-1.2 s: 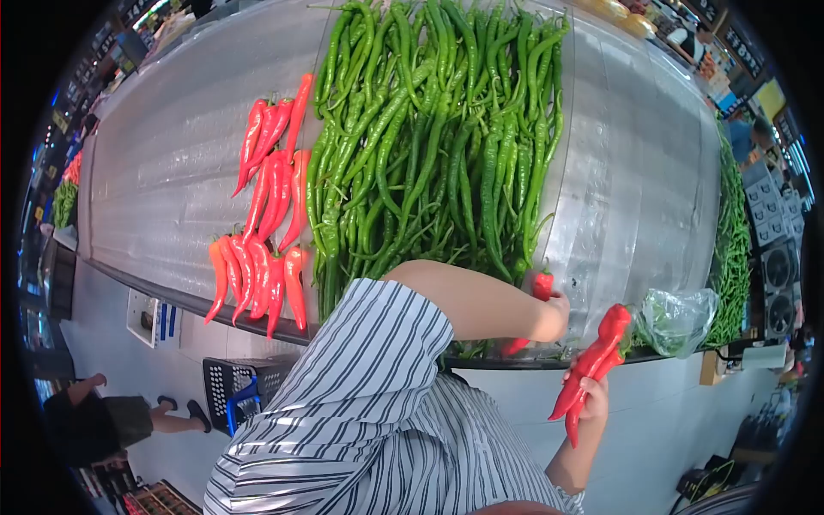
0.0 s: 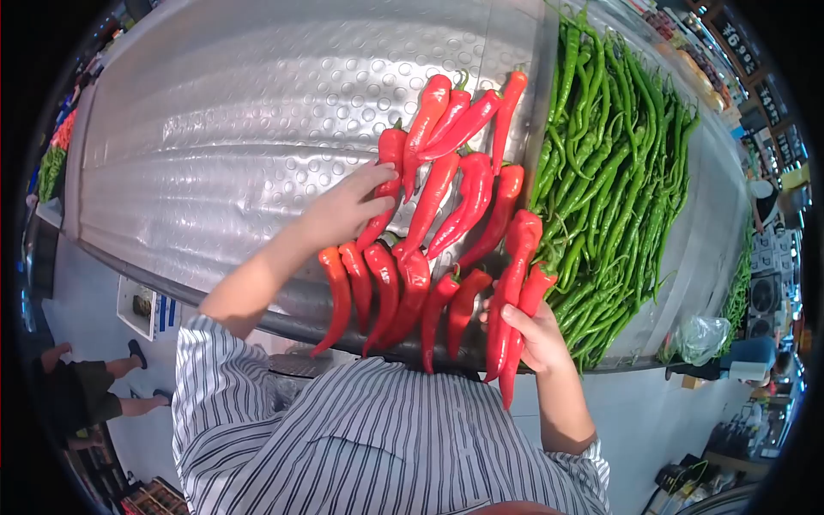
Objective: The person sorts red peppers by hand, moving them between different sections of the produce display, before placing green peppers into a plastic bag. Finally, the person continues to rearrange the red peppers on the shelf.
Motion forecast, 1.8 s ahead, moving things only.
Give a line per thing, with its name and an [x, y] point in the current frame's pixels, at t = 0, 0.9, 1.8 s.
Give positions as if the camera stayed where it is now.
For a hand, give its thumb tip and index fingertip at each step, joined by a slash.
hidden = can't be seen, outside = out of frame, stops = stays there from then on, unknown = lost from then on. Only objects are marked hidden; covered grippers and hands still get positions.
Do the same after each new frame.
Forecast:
large red pepper: [511, 286] [356, 267] [437, 67]
slender red pepper: [521, 328] [504, 122] [514, 120]
left hand: [376, 209]/[396, 198] [341, 243]/[371, 251] [434, 73]/[425, 53]
right hand: [506, 308]/[497, 283] [520, 100]/[525, 69] [548, 425]/[577, 406]

